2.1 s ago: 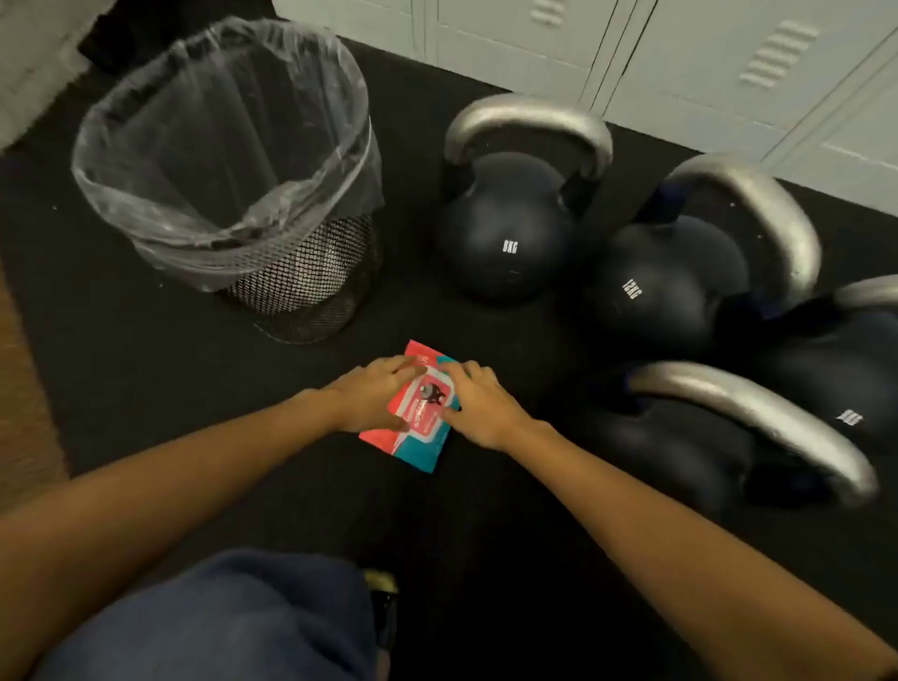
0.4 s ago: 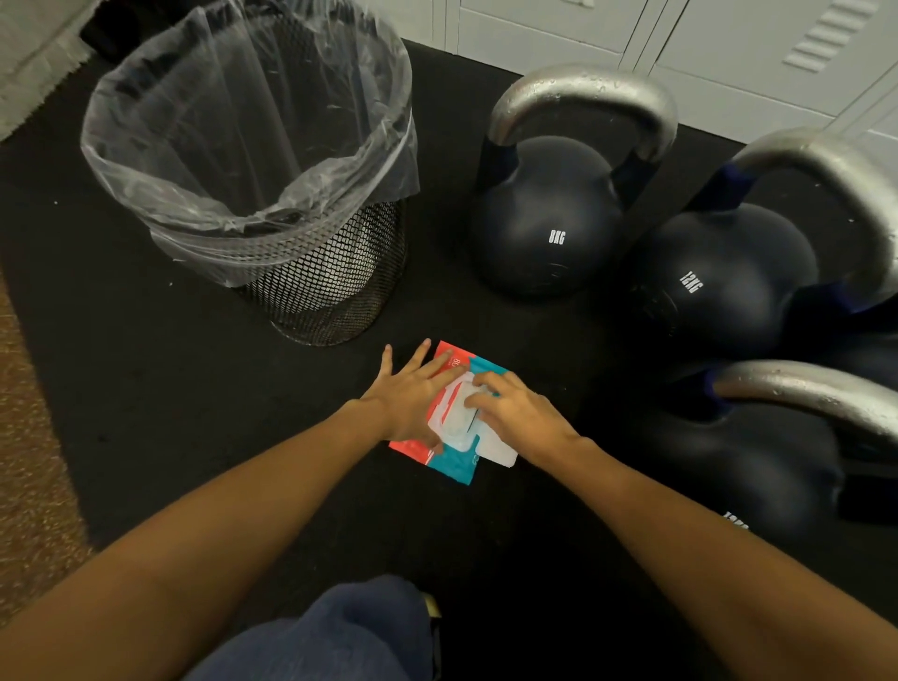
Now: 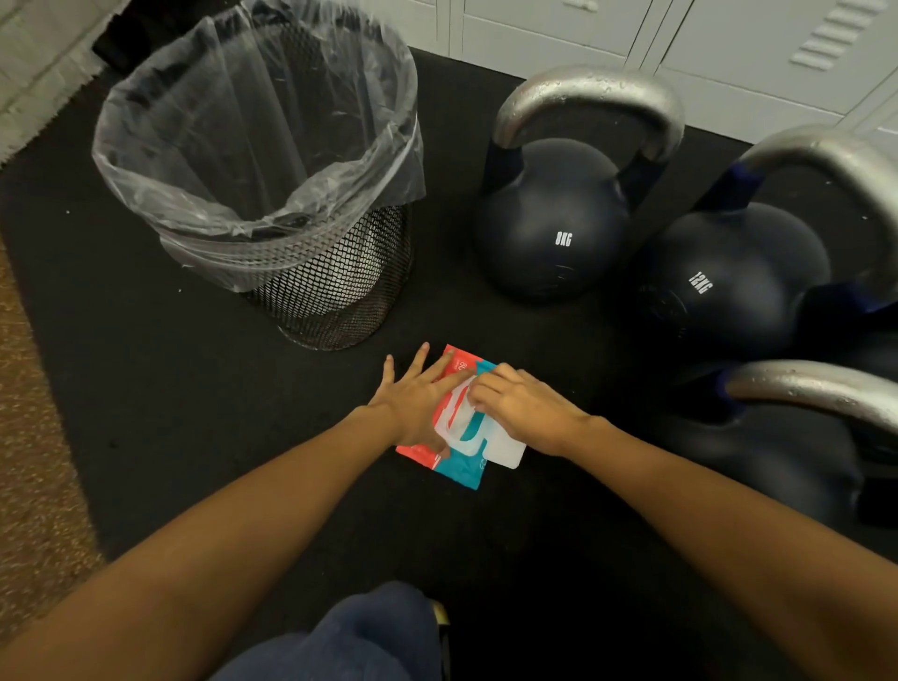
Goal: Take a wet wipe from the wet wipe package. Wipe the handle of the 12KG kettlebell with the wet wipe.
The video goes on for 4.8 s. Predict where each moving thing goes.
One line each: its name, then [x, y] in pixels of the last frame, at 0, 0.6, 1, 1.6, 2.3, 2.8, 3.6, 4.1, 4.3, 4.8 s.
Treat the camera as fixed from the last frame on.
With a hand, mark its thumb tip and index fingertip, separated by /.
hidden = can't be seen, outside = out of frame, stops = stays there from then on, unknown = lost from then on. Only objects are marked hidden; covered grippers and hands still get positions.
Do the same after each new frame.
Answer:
white wet wipe: hidden [523, 336] [557, 322] [566, 337] [888, 317] outside outside outside outside [890, 481]
left hand: [449, 450]/[471, 362] [517, 439]/[474, 356] [513, 428]/[482, 361] [469, 405]/[477, 365] [871, 309]/[862, 293] outside [744, 421]/[757, 369] [744, 416]/[758, 355] [747, 418]/[759, 354] [760, 424]/[752, 353]
right hand: [484, 416]/[459, 392] [541, 314]/[539, 317] [568, 302]/[566, 307] [585, 303]/[581, 308] outside outside outside outside outside outside

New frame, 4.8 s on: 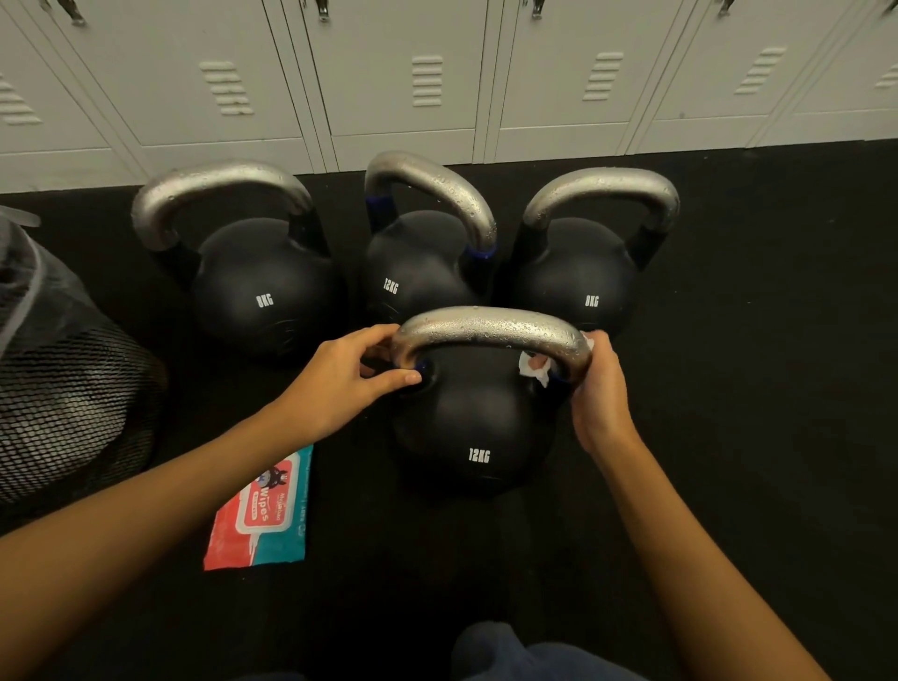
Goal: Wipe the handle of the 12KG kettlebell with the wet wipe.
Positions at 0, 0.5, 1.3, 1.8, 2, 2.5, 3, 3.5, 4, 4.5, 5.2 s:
white wet wipe: [537, 366] [573, 396] [561, 409] [552, 399] [550, 391] [559, 411] [557, 409] [578, 387] [582, 372] [583, 359] [577, 359]
right hand: [578, 337]/[535, 357] [582, 373]/[553, 358] [571, 404]/[577, 373] [539, 398]/[575, 375] [536, 379]/[581, 371] [548, 406]/[568, 374] [551, 405]/[565, 367] [588, 375]/[572, 345] [567, 346]/[527, 374] [560, 326]/[535, 367] [589, 351]/[574, 315]

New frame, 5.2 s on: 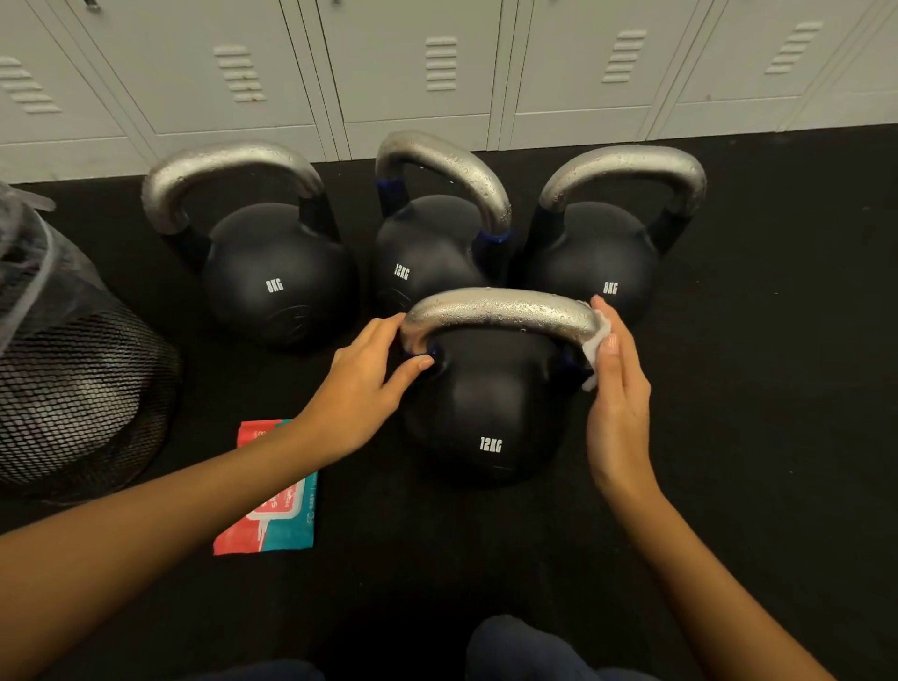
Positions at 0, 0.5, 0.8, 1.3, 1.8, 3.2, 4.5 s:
white wet wipe: [595, 345] [593, 345] [584, 340] [586, 340] [582, 336] [556, 334] [594, 323]
right hand: [608, 336]/[593, 299] [607, 340]/[601, 301] [586, 354]/[605, 310] [595, 342]/[601, 302] [596, 333]/[594, 296] [574, 289]/[549, 321] [594, 297]/[556, 306]

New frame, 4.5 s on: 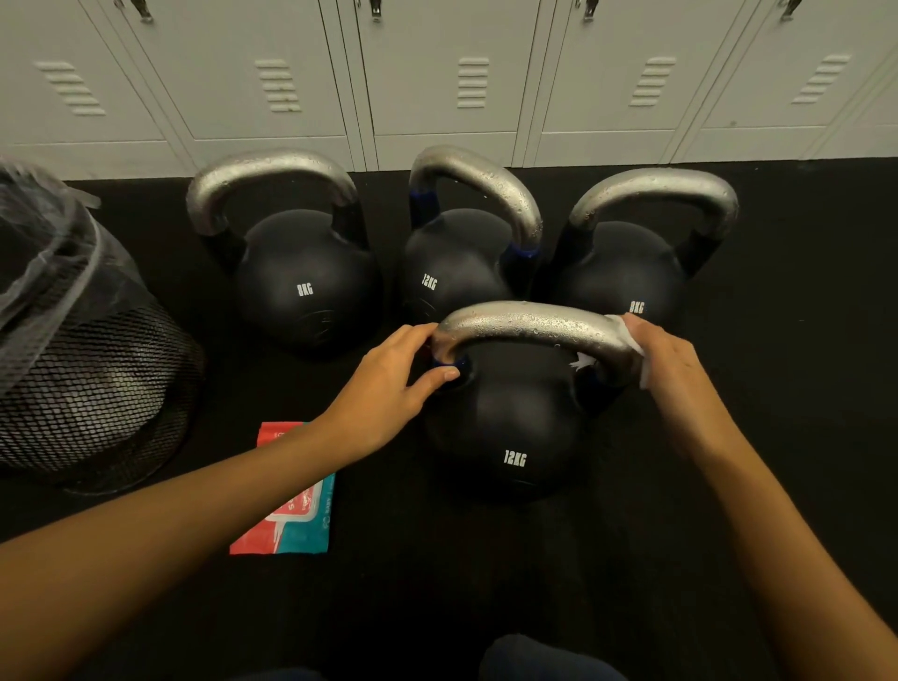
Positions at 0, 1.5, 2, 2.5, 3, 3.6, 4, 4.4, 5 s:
white wet wipe: [626, 341] [578, 320] [593, 333] [618, 332] [560, 354] [556, 354] [568, 357] [619, 341] [541, 323]
left hand: [454, 367]/[448, 321] [513, 463]/[543, 387] [512, 463]/[545, 385] stops
right hand: [627, 316]/[589, 322] [571, 355]/[571, 303] [609, 343]/[608, 302] [632, 327]/[598, 311] [545, 287]/[566, 326] [532, 279]/[543, 321] [552, 294]/[551, 333] [607, 315]/[580, 348] [550, 319]/[528, 287]

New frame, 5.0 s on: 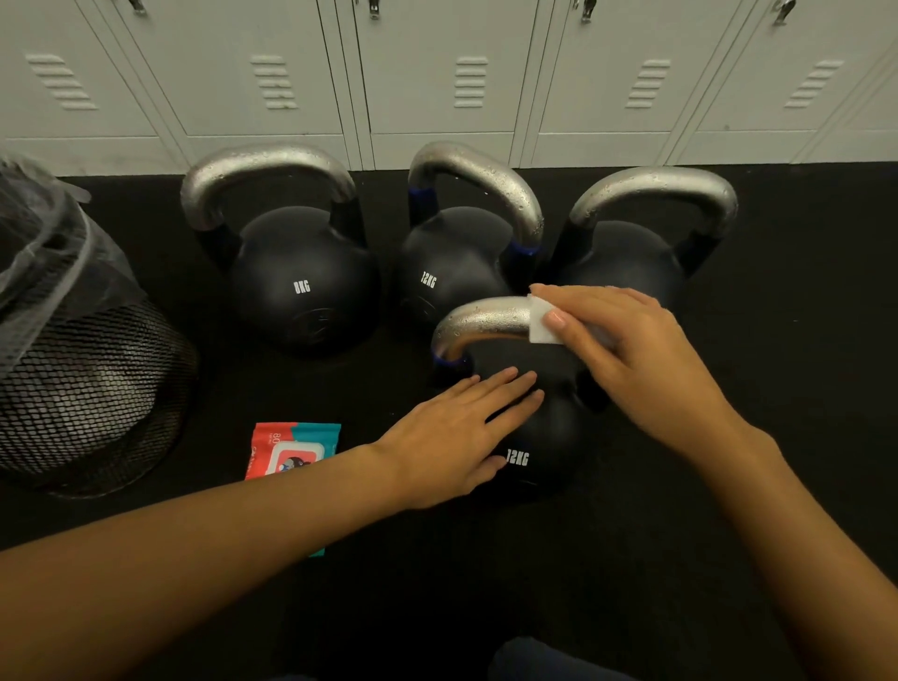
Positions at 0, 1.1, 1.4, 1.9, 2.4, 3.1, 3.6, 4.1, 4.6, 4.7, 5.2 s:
white wet wipe: [546, 319] [553, 322] [521, 311] [512, 314] [463, 315] [466, 314] [444, 324] [449, 334] [462, 322] [451, 331] [443, 349]
left hand: [512, 456]/[549, 383] [505, 442]/[529, 410] [461, 321]/[442, 338] [539, 269]/[540, 285] [476, 300]/[482, 329] [466, 297]/[487, 327] [433, 308]/[459, 314] [441, 350]/[443, 303] [452, 341]/[455, 282] [446, 355]/[444, 297] [461, 373]/[449, 320]
right hand: [556, 315]/[533, 282] [564, 311]/[542, 284] [500, 294]/[497, 288] [549, 234]/[544, 244] [554, 257]/[540, 313] [555, 263]/[551, 319] [555, 263]/[548, 314] [556, 264]/[555, 319] stops

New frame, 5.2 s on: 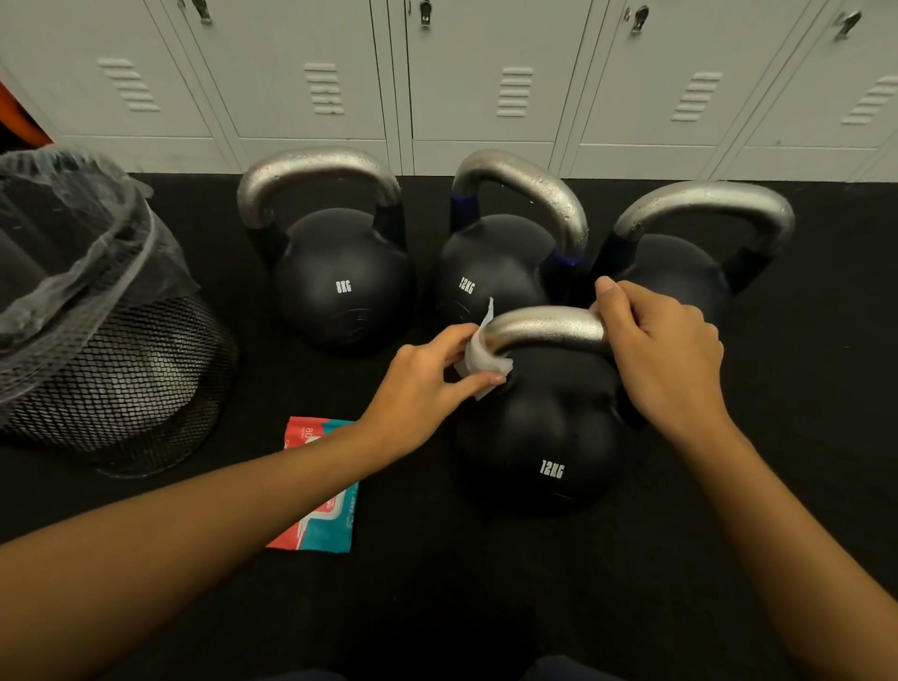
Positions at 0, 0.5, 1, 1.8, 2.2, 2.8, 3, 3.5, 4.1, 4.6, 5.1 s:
white wet wipe: [483, 355] [580, 326] [492, 341] [512, 332] [624, 343] [482, 373] [489, 392] [495, 362] [513, 343] [542, 330] [527, 394]
left hand: [500, 380]/[489, 327] [562, 352]/[567, 292] [504, 365]/[490, 304] [535, 394]/[474, 296] [508, 395]/[483, 329] [437, 436]/[423, 379] [420, 443]/[411, 387] [438, 430]/[441, 386] [470, 388]/[477, 332] [458, 369]/[469, 324] [469, 377]/[481, 331]
right hand: [607, 278]/[602, 332] [640, 262]/[598, 315] [642, 264]/[591, 316] [521, 315]/[511, 277] [654, 327]/[620, 302] [451, 357]/[454, 347] [474, 396]/[460, 370] [483, 372]/[446, 370] [484, 342]/[470, 314] [545, 335]/[536, 307] [533, 384]/[516, 366]

